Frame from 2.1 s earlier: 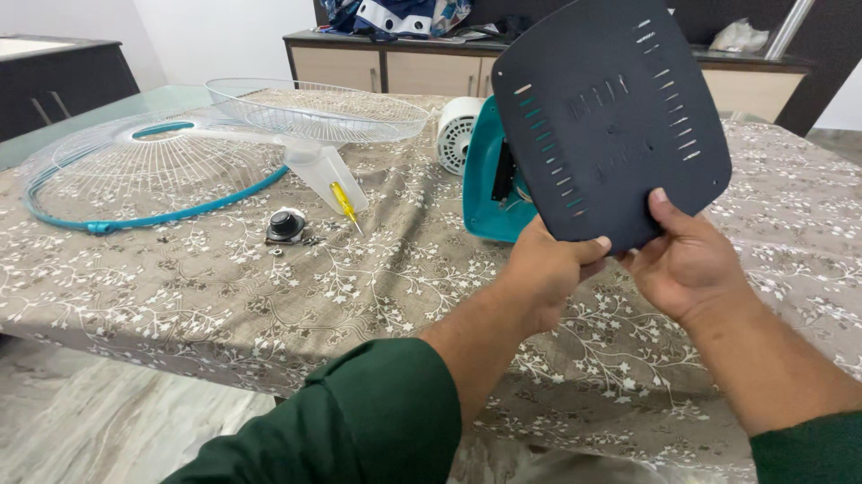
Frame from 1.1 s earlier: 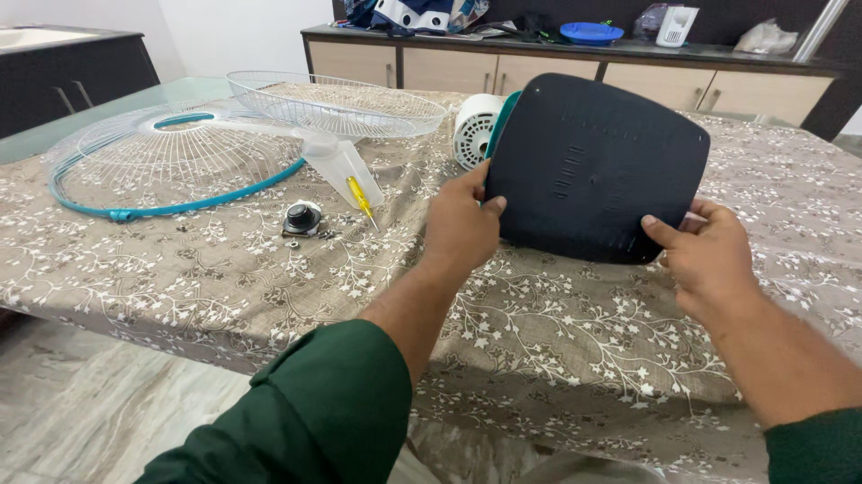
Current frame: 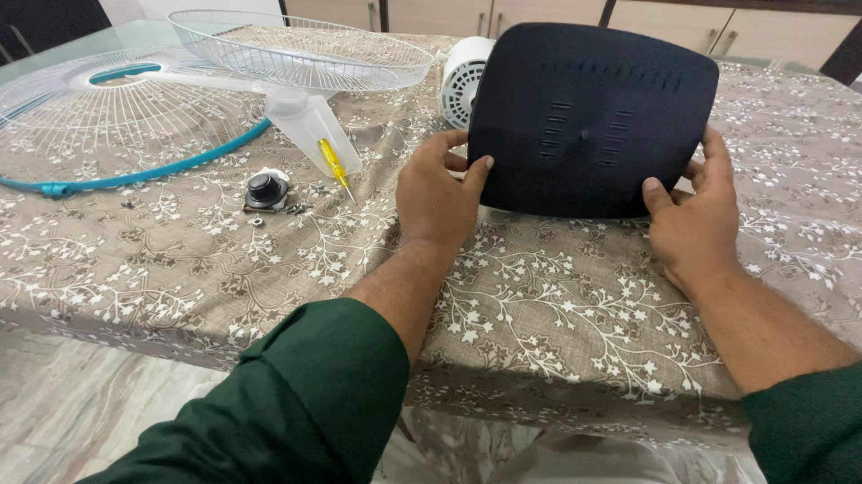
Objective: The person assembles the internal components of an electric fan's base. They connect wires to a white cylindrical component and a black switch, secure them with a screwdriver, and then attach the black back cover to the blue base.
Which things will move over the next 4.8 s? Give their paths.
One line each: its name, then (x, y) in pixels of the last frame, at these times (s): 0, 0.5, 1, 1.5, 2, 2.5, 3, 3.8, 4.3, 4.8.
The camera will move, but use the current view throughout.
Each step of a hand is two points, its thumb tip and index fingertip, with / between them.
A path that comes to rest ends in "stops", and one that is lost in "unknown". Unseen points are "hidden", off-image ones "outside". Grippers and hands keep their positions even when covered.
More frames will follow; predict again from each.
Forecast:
left hand: (487, 163)/(467, 139) (484, 160)/(461, 151) (475, 150)/(454, 133) (479, 151)/(461, 141) (516, 36)/(489, 50) (529, 45)/(508, 72) (516, 112)/(479, 98) (495, 160)/(471, 133) (461, 198)/(441, 146) (264, 203)/(251, 195)
right hand: (650, 185)/(703, 128) (644, 184)/(699, 150) (632, 175)/(648, 170) (631, 178)/(647, 165) (672, 73)/(670, 76) (661, 71)/(663, 71) (656, 112)/(671, 104) (632, 166)/(671, 117) (704, 133)/(772, 119) (378, 186)/(378, 162)

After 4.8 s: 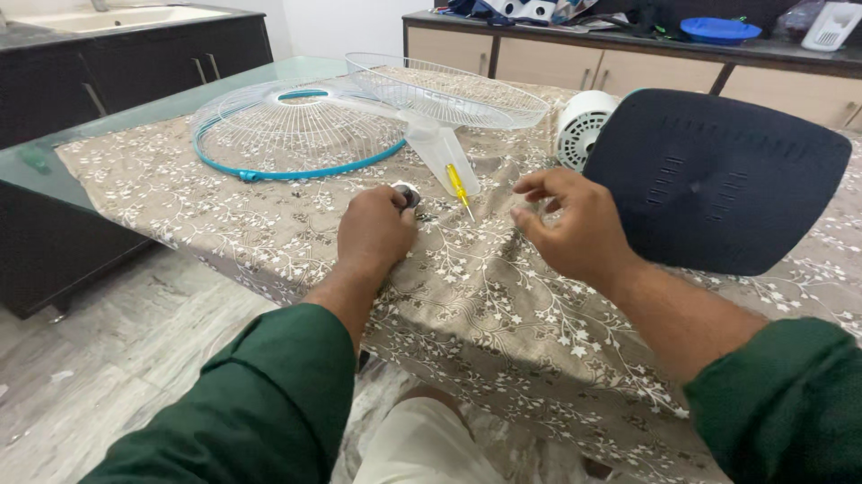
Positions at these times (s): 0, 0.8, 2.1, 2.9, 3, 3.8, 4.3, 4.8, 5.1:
left hand: (413, 210)/(402, 202) (373, 197)/(371, 192) (430, 210)/(433, 190) (421, 213)/(426, 204) (421, 225)/(426, 218) (421, 214)/(430, 212) (467, 238)/(463, 234) (392, 213)/(391, 208) (409, 227)/(409, 221)
right hand: (518, 208)/(519, 189) (478, 259)/(483, 244) (497, 231)/(509, 227) (499, 245)/(506, 239) (498, 246)/(504, 238) (498, 243)/(506, 239) (499, 244)/(498, 232) (491, 254)/(492, 245) (489, 249)/(496, 244)

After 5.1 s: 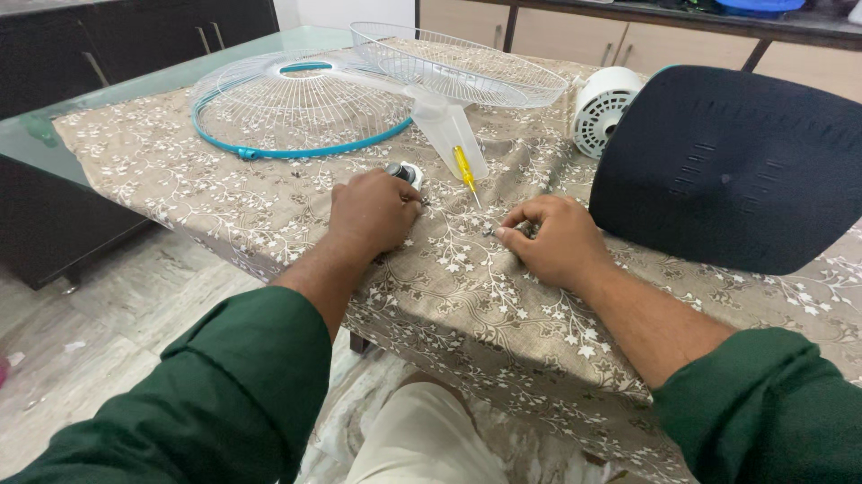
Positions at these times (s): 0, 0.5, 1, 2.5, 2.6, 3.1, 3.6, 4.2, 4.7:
yellow screwdriver: (466, 172) (466, 172) (466, 172) (466, 172) (466, 172) (466, 172) (466, 172) (466, 172) (485, 173)
left hand: (415, 210)/(416, 203) (419, 206)/(407, 185) (384, 206)/(379, 200) (583, 214)/(574, 167) (590, 223)/(577, 175) (590, 221)/(587, 185) (592, 223)/(585, 187) (530, 168)/(512, 160) (466, 190)/(447, 174)
right hand: (501, 235)/(509, 229) (499, 242)/(494, 226) (498, 241)/(508, 233) (619, 218)/(618, 219) (616, 217)/(618, 220) (605, 211)/(615, 216) (602, 215)/(624, 226) (614, 227)/(628, 235) (626, 226)/(629, 235)

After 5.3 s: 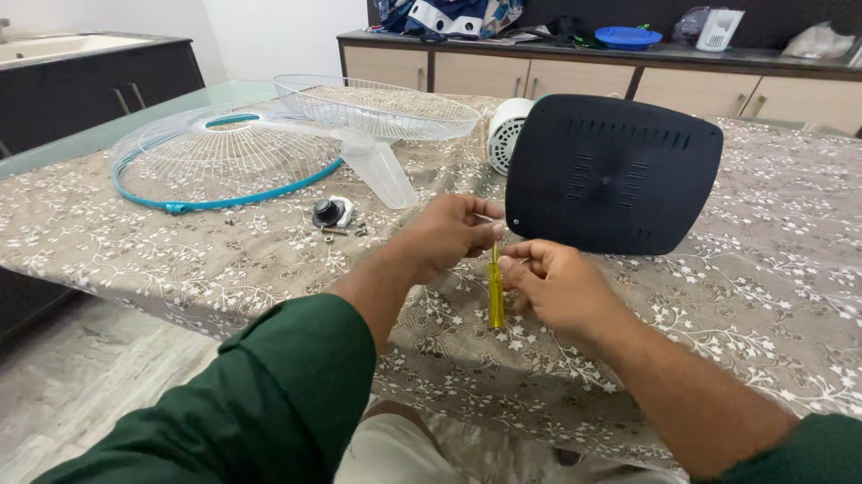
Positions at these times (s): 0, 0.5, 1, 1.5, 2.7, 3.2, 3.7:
yellow screwdriver: (496, 285) (506, 256) (508, 257) (510, 256) (505, 247) stops
left hand: (499, 228)/(500, 217) (480, 211)/(468, 188) (500, 229)/(494, 204) (502, 227)/(500, 209) (499, 222)/(497, 211) stops
right hand: (503, 262)/(499, 265) (505, 244)/(498, 254) (512, 250)/(502, 256) (520, 247)/(505, 262) (521, 239)/(507, 243) (523, 243)/(508, 247) (524, 234)/(503, 245)

